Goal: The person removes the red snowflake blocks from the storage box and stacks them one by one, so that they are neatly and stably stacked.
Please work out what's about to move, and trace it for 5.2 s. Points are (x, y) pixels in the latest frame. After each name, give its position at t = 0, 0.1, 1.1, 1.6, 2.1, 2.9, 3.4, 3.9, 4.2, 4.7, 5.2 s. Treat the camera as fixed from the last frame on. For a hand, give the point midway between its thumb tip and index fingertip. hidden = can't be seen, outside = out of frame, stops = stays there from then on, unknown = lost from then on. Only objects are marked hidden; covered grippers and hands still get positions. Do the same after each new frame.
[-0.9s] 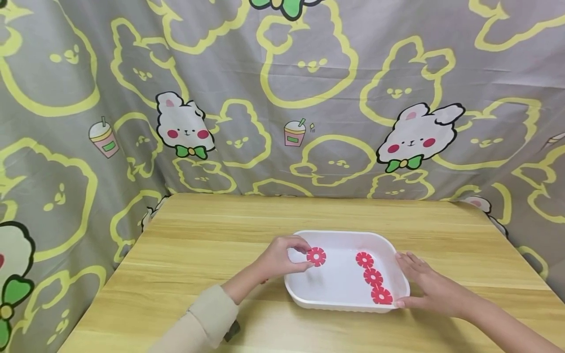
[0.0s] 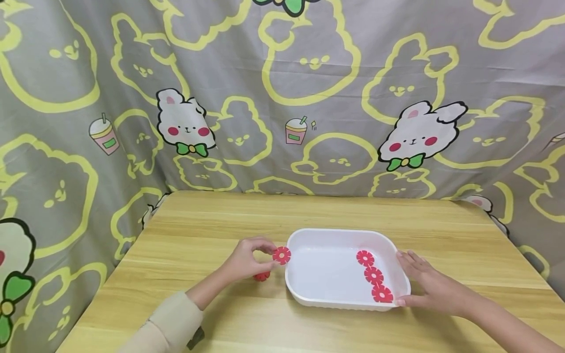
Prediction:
red snowflake block: (282, 255) (277, 257) (260, 269) stops
left hand: (278, 261) (274, 262) (256, 274) (257, 275) (259, 277) (257, 270) (267, 249) (291, 247) (309, 248) (337, 247) (359, 245)

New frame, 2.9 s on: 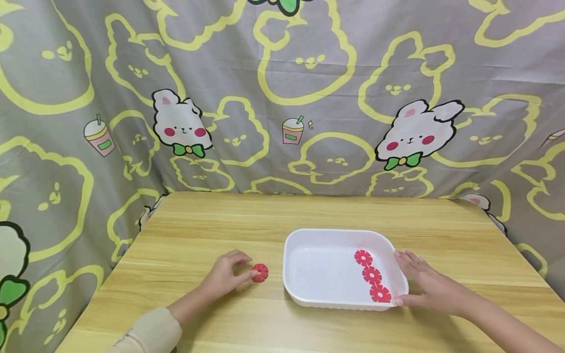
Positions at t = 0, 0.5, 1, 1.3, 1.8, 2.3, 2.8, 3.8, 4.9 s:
left hand: (254, 271) (264, 250) (289, 248) (306, 248) (334, 247) (356, 245) (365, 247) (360, 260) (360, 261)

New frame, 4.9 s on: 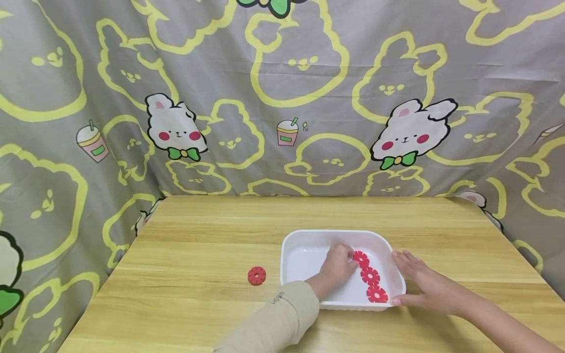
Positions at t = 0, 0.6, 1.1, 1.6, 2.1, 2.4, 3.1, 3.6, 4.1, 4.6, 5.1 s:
red snowflake block: (360, 259) (356, 254) (349, 249) (334, 249) (316, 248) (302, 246) (274, 249) (258, 262) (256, 272) stops
left hand: (357, 262) (354, 256) (345, 251) (330, 251) (312, 251) (298, 249) (268, 253) (253, 268) (250, 277) stops

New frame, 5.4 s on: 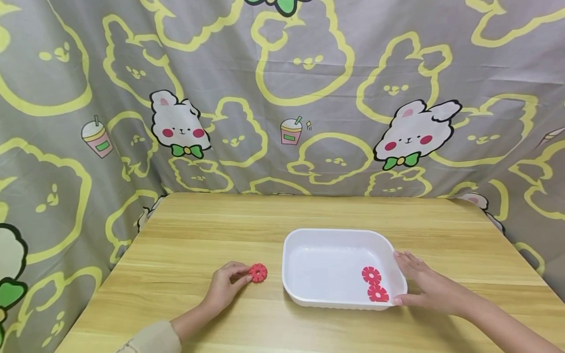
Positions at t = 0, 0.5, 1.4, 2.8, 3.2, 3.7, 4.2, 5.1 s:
red snowflake block: (371, 276) (371, 276) (371, 276) (371, 276) (371, 276) (372, 276) (371, 276) (359, 266)
left hand: (251, 277) (250, 275) (292, 246) (371, 255) (370, 268) (369, 279) (369, 279) (358, 269)

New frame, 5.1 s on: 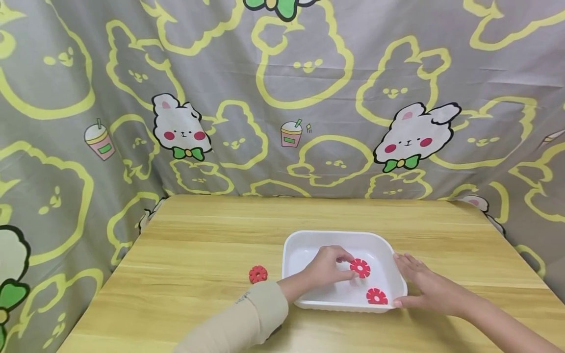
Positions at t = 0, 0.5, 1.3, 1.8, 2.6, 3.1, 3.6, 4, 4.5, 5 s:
red snowflake block: (359, 268) (346, 266) (322, 260) (306, 259) (266, 264) (258, 272) stops
left hand: (358, 271) (343, 268) (319, 264) (302, 263) (263, 269) (253, 277) (254, 279) (254, 280) (253, 266) (274, 255)

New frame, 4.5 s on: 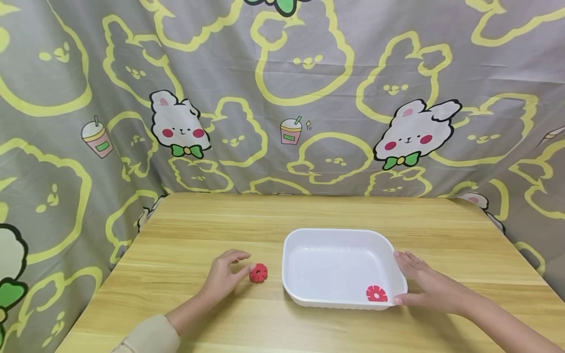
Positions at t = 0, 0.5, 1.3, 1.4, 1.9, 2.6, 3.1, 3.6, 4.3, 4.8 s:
red snowflake block: (376, 294) (376, 294) (376, 294) (376, 294) (376, 294) (376, 294) (376, 294) (379, 294) (374, 292) (366, 285)
left hand: (252, 265) (274, 253) (318, 250) (323, 251) (349, 255) (382, 276) (374, 293) (372, 294) (370, 293) (362, 285)

